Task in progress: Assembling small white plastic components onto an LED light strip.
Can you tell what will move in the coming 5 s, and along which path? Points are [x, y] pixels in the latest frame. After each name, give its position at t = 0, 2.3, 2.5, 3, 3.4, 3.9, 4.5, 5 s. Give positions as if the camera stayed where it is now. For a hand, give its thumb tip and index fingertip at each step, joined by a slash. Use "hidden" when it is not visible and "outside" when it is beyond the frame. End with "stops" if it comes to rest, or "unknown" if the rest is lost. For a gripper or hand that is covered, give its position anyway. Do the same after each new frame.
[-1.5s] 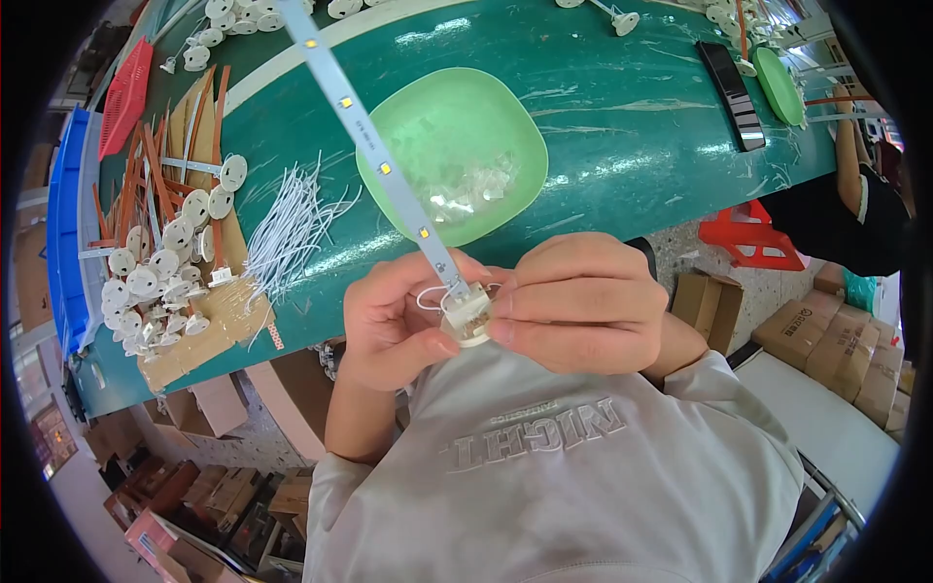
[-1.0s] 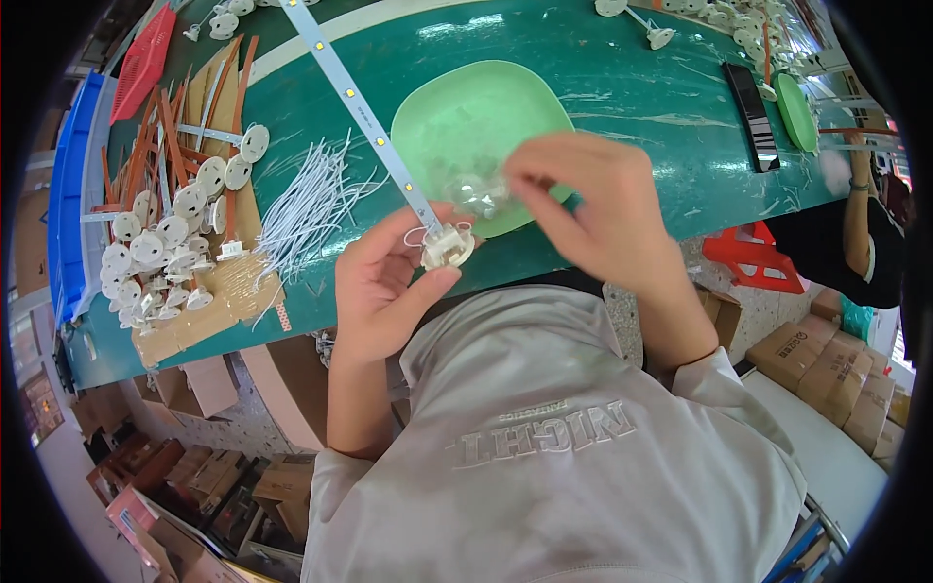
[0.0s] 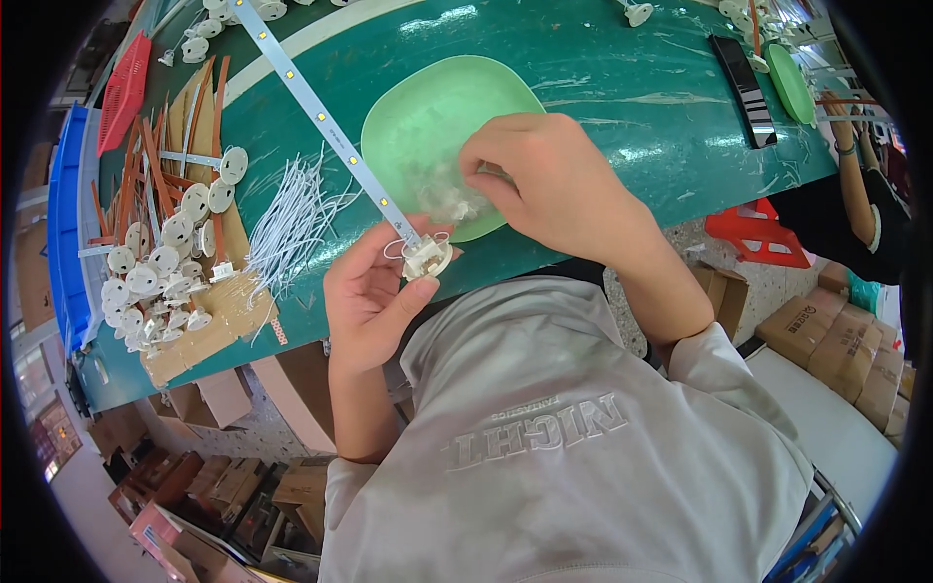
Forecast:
LED strip with round white base: [338, 143] [380, 175] [356, 180] [263, 166] [60, 240] [92, 313] hidden hidden
LED strip with round white base: hidden hidden hidden hidden hidden outside [547, 49] [607, 116]
left hand: [439, 281]/[426, 214] [428, 293]/[476, 189] [447, 319]/[474, 193] [411, 364]/[411, 234] [157, 308]/[151, 292] [109, 328]/[113, 334] [315, 279]/[322, 233] [515, 270]/[499, 204]
right hand: [492, 178]/[485, 168] [510, 246]/[530, 249] [515, 255]/[537, 255] [490, 272]/[478, 285] outside outside [564, 63]/[470, 131] [549, 215]/[501, 176]

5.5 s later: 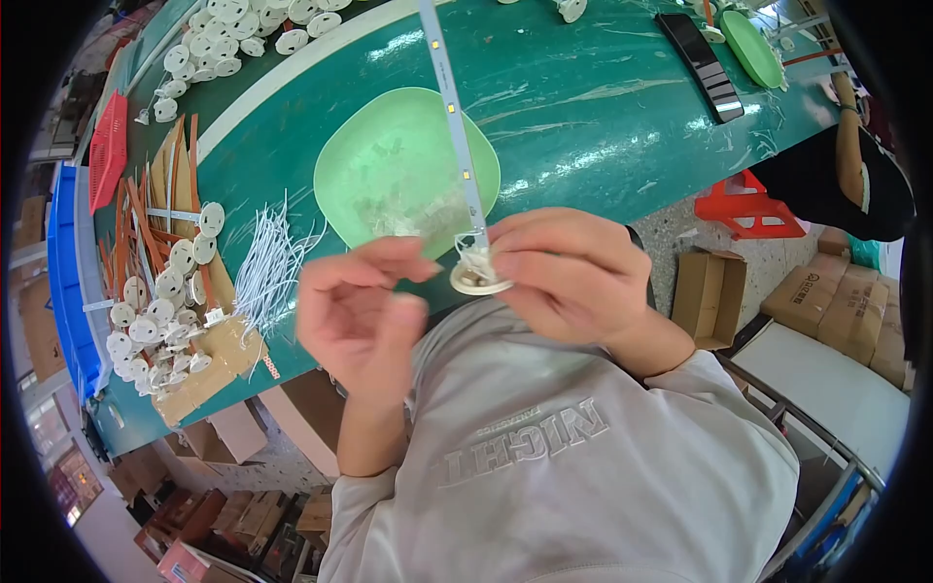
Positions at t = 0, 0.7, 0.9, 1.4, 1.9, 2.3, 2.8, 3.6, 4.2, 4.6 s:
LED strip with round white base: [456, 138] [364, 179] [350, 185] [294, 192] [333, 184] [306, 187] [357, 231] [395, 188] [399, 192] [191, 164]
left hand: [425, 296]/[390, 240] [468, 307]/[437, 224] [446, 310]/[428, 230] [401, 298]/[381, 229] [435, 313]/[410, 236] [446, 316]/[410, 235] [418, 313]/[383, 213] [383, 297]/[404, 216] [403, 295]/[429, 210] [389, 266]/[386, 197]
right hand: [496, 272]/[495, 259] [482, 276]/[489, 259] [475, 278]/[481, 261] [526, 276]/[520, 261] [524, 290]/[510, 277] [516, 288]/[511, 281] [470, 284]/[477, 278] [477, 309]/[470, 277] [481, 264]/[488, 262] [460, 254]/[459, 240]

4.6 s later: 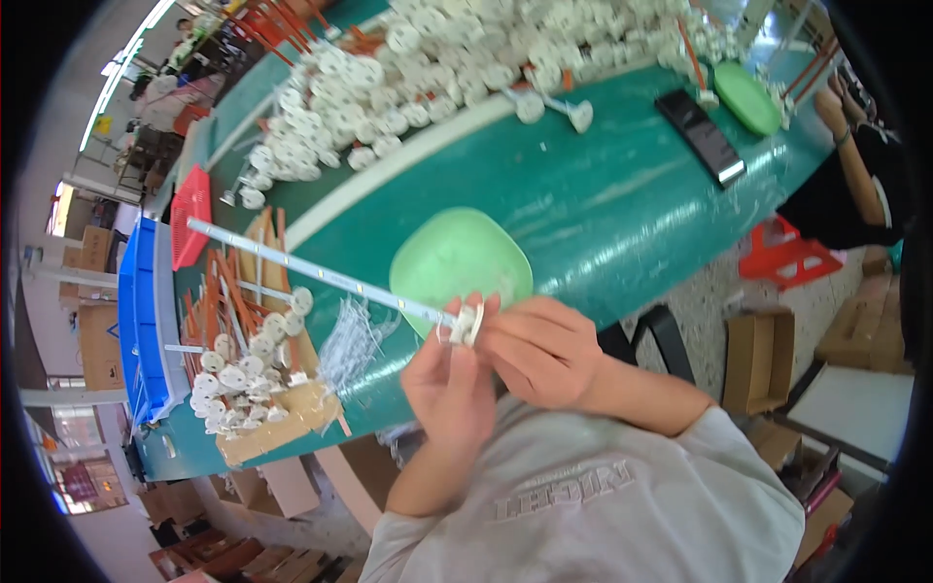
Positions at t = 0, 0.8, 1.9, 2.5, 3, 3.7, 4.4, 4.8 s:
LED strip with round white base: [332, 278] [160, 389] hidden hidden hidden hidden hidden hidden
LED strip with round white base: hidden hidden hidden hidden hidden hidden [320, 41] [410, 100]
left hand: [450, 348]/[448, 299] [186, 413]/[186, 415] [229, 366]/[213, 363] [202, 343]/[199, 353] [193, 315]/[179, 325] [349, 406]/[319, 395] [349, 410]/[341, 406] [349, 408]/[342, 405]
right hand: [500, 340]/[497, 330] [581, 262]/[583, 260] [583, 272]/[585, 270] [572, 278]/[576, 275] [575, 279]/[577, 278] [381, 66]/[349, 64] [354, 31]/[345, 19] [551, 157]/[551, 128]

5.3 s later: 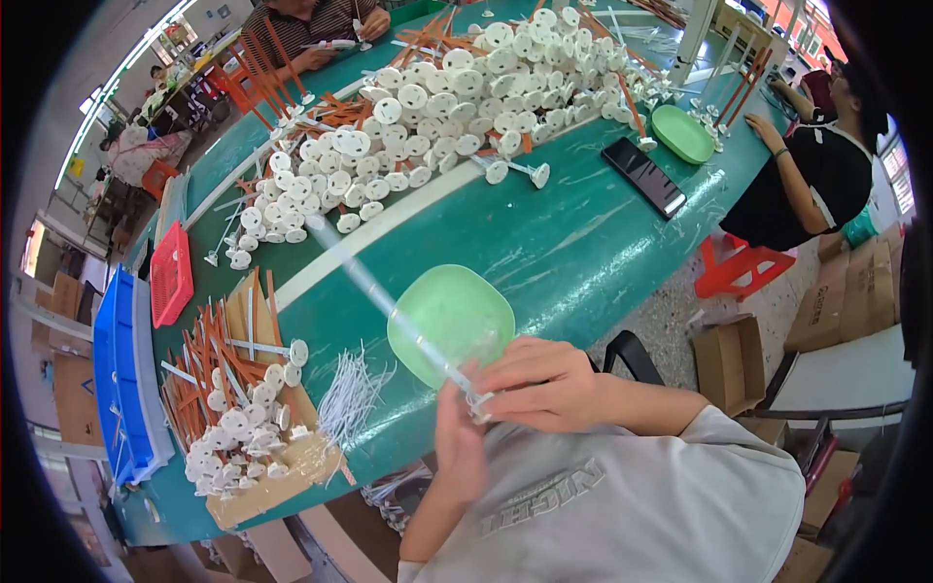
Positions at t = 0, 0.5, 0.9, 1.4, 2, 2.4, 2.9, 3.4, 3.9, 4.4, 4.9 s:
LED strip with round white base: [397, 318] [406, 313] [367, 326] [322, 345] [318, 335] [315, 340] [325, 308] [345, 286] [386, 288] [377, 290] [401, 343]
left hand: [469, 421]/[471, 367] [477, 423]/[470, 374] [452, 436]/[435, 387] [409, 420]/[396, 373] [414, 417]/[398, 371] [404, 406]/[391, 363] [378, 347]/[380, 308] [366, 316]/[386, 275] [366, 334]/[408, 281] [355, 349]/[400, 282] [414, 362]/[436, 291]
right hand: [502, 416]/[495, 403] [508, 413]/[496, 401] [489, 422]/[471, 415] [456, 292]/[450, 293] [464, 300]/[460, 296] [475, 320]/[475, 318] [465, 315]/[463, 307] [457, 320]/[453, 310] [459, 376]/[445, 370] [481, 381]/[468, 374] [504, 351]/[511, 347]

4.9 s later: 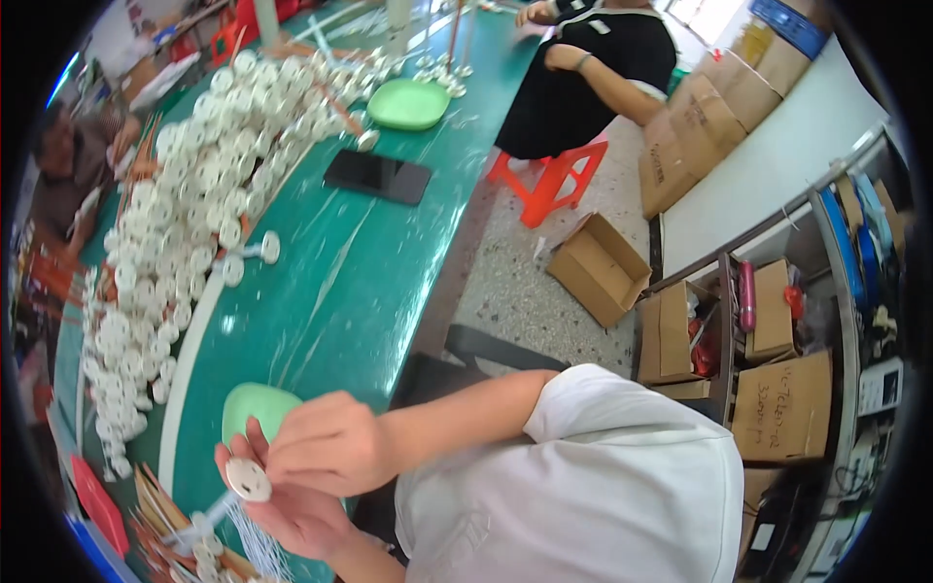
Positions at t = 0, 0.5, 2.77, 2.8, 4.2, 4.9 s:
LED strip with round white base: [214, 514] [214, 509] [203, 480] [202, 482] [190, 474] [135, 551]
left hand: [242, 516]/[220, 445] [254, 500]/[240, 432] [287, 465]/[273, 391] [284, 464]/[267, 396] [286, 476]/[268, 401] [157, 567]/outside
right hand: [286, 475]/[285, 470] [289, 471]/[289, 467] [318, 436]/[306, 431] [317, 442]/[305, 436] [309, 444]/[294, 437] [356, 305]/[353, 305]

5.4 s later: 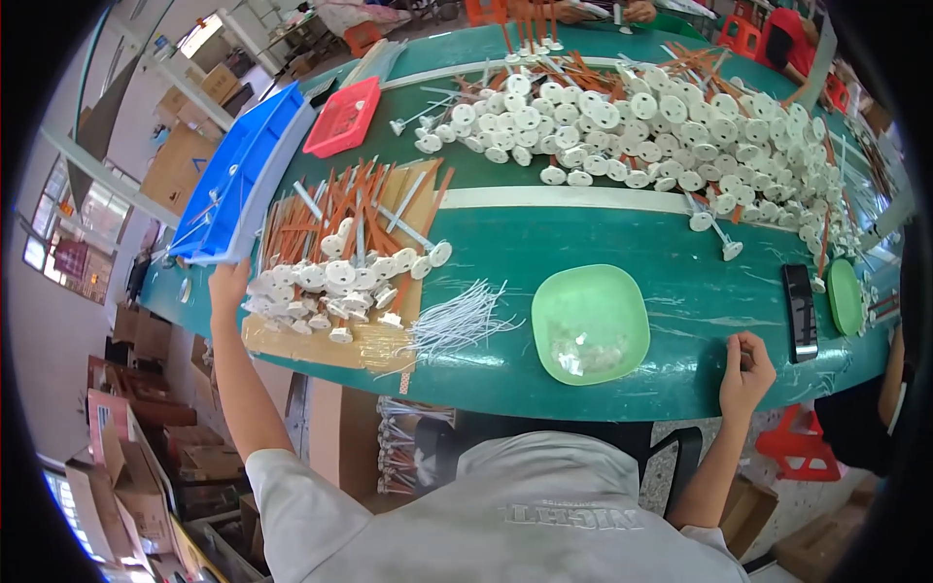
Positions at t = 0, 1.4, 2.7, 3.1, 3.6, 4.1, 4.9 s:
LED strip with round white base: [695, 211] [690, 196] [593, 289] [587, 229] [482, 189] [476, 183] [551, 231]
left hand: [247, 259]/[240, 271] [483, 373]/[481, 365] [603, 440]/[635, 409] [598, 376]/[629, 352] [572, 271]/[577, 249] [566, 248]/[573, 226] [592, 280]/[614, 253]
right hand: [740, 337]/[741, 336] [707, 225]/[702, 217] [643, 440]/[644, 431] [634, 379]/[636, 366] [592, 349]/[591, 341] [608, 326]/[606, 315] [611, 322]/[612, 313]

